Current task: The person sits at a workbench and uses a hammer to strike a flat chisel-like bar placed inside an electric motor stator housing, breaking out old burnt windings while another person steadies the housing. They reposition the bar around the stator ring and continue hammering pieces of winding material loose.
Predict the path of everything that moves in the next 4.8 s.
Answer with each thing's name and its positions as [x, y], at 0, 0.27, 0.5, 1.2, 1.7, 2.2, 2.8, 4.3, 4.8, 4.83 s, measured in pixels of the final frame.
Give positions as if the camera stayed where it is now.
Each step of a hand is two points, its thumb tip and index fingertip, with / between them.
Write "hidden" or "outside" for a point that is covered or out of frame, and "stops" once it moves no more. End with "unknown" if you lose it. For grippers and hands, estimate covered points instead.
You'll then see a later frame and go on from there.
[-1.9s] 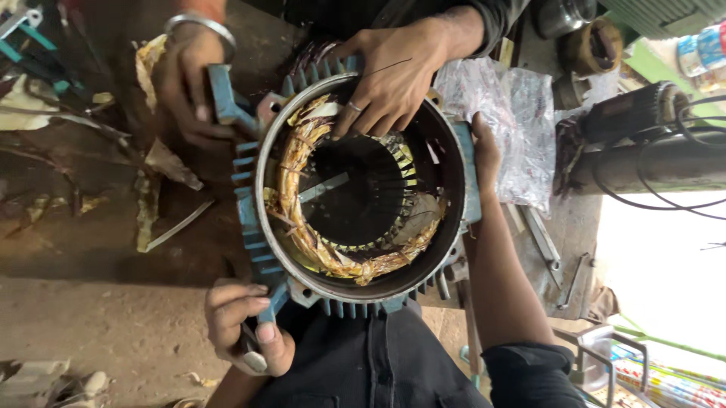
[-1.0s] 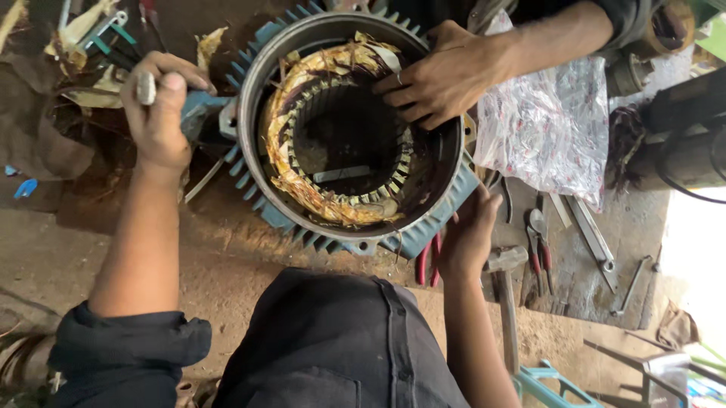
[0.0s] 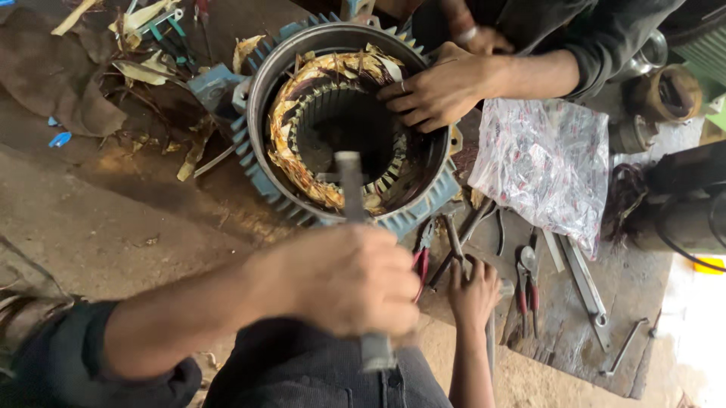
flat steel chisel bar: [363, 261] [368, 162] [369, 151] [364, 144] [364, 144] [367, 141] [367, 144] [369, 142] [363, 147] [362, 146]
hammer with dark metal handle: [457, 249] [449, 235] [448, 233] [446, 235] [448, 236] [449, 237] [538, 307] [451, 204] [449, 166] [449, 166]
left hand: [405, 332]/[379, 307] [406, 218]/[379, 211] [397, 199]/[377, 190] [374, 188]/[374, 180] [382, 185]/[370, 180] [386, 181]/[373, 174] [383, 172]/[369, 171] [377, 179]/[379, 167] [367, 176]/[365, 174] [367, 176]/[365, 174]
right hand: [454, 263]/[469, 258] [446, 257]/[460, 248] [444, 256]/[458, 248] [446, 253]/[459, 243] [446, 251]/[460, 243] [448, 250]/[459, 243] [529, 293]/[520, 253] [468, 222]/[477, 204] [466, 204]/[481, 178] [465, 204]/[480, 179]

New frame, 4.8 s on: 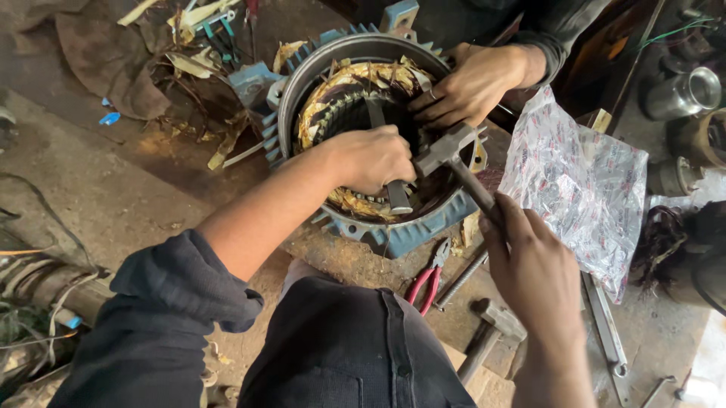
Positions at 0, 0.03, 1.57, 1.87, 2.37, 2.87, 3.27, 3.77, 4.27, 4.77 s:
hammer with dark metal handle: [471, 185] [470, 184] [486, 202] [486, 202] [486, 202] [474, 188] [460, 289] [486, 349] [441, 247] [439, 236]
left hand: [387, 186]/[385, 183] [387, 185]/[385, 183] [385, 184]/[390, 180] [390, 188]/[389, 183] [391, 189]/[386, 183] [391, 187]/[391, 178] [392, 183]/[393, 175] [397, 182]/[396, 174] stops

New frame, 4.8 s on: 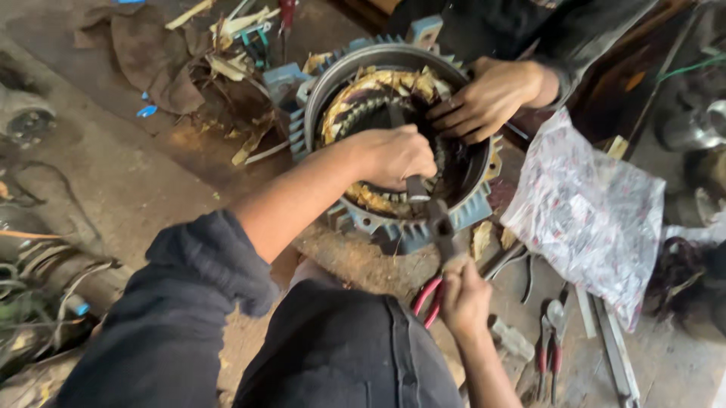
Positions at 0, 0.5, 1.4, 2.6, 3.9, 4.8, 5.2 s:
hammer with dark metal handle: [449, 247] [449, 242] [465, 238] [470, 330] [477, 221] [484, 259] [532, 316]
right hand: [457, 280]/[461, 261] [458, 277]/[461, 270] [471, 270]/[473, 267] [477, 278]/[488, 271] [501, 245]/[511, 238] [500, 272]/[504, 260] [520, 334]/[519, 308]

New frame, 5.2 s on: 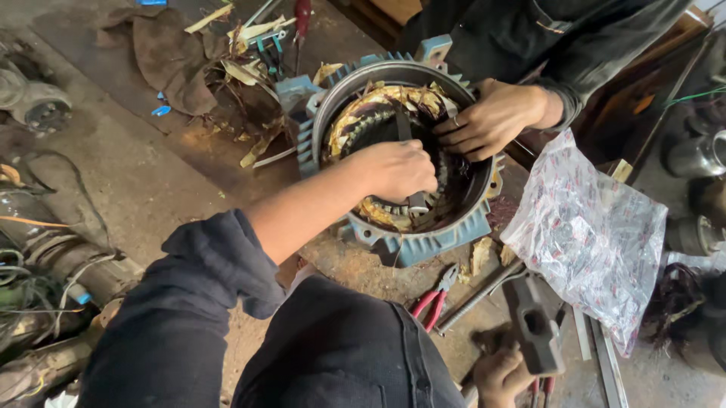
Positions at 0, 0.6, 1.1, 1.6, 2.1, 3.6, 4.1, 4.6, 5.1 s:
flat steel chisel bar: [410, 160] [447, 175] [404, 170] [407, 173] [410, 164] stops
hammer with dark metal handle: [526, 334] [513, 319] [509, 326] [490, 315] [489, 306] [479, 258] [494, 300] [581, 358] [577, 371]
left hand: [411, 192]/[413, 193] [474, 209]/[465, 205] [410, 208]/[402, 204] [417, 207]/[409, 202] [417, 200]/[416, 193] [420, 198]/[422, 190] [416, 199]/[414, 194] [416, 202]/[420, 197] [415, 198]/[416, 193]
right hand: [513, 351]/[514, 325] [506, 351]/[485, 337] [505, 357]/[479, 343] [490, 337]/[470, 335] [480, 317]/[480, 308] [486, 283]/[489, 281] [498, 300]/[500, 287] [515, 304]/[519, 294] [505, 302]/[506, 297]

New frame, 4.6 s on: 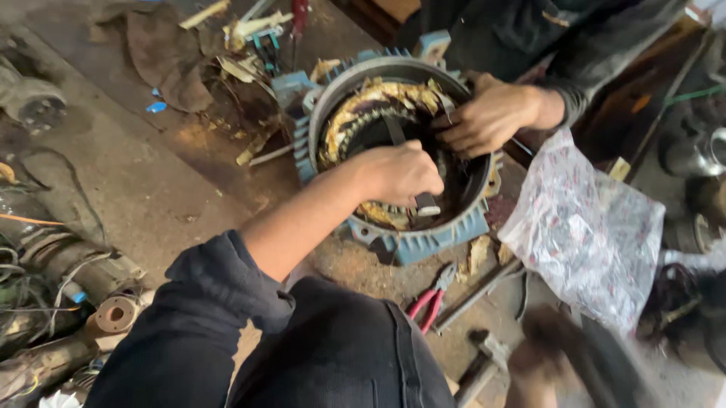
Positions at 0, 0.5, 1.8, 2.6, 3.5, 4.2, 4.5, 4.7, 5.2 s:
hammer with dark metal handle: [579, 357] [574, 370] [553, 350] [492, 249] [518, 285] [485, 236] [547, 363] [493, 233] [525, 342]
right hand: [513, 303]/[516, 292] [502, 301]/[504, 296] [512, 328]/[513, 307] [501, 293]/[502, 286] [508, 292]/[512, 286] [500, 268]/[504, 266] [521, 300]/[525, 304] [513, 268]/[520, 271] [519, 267]/[529, 265]

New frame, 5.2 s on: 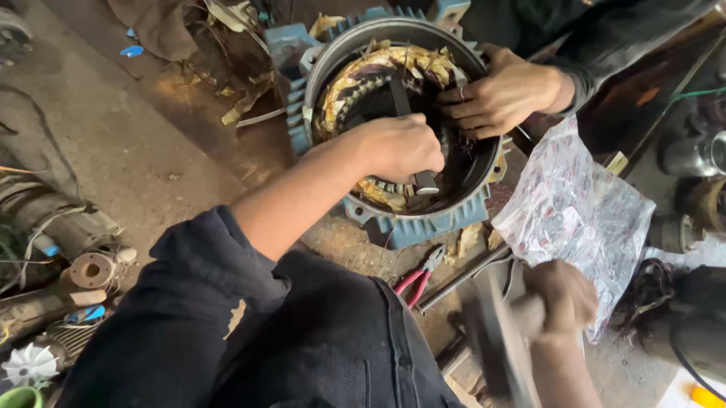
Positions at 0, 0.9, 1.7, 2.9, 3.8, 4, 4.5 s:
flat steel chisel bar: [411, 136] [424, 131] [343, 214] [426, 142] [419, 149] [419, 147] [422, 155]
hammer with dark metal handle: [507, 329] [511, 281] [446, 275] [469, 290] outside [424, 259] [380, 283]
left hand: [413, 174]/[417, 174] [425, 163]/[429, 164] [390, 259]/[362, 258] [453, 182]/[453, 172] [436, 186]/[442, 182] [440, 176]/[436, 178] [438, 184]/[438, 186]
right hand: [509, 255]/[520, 254] [497, 308]/[482, 288] [430, 294]/[422, 299] [451, 311]/[437, 309] outside/[469, 392] [376, 286]/[361, 289] [411, 307]/[416, 294]

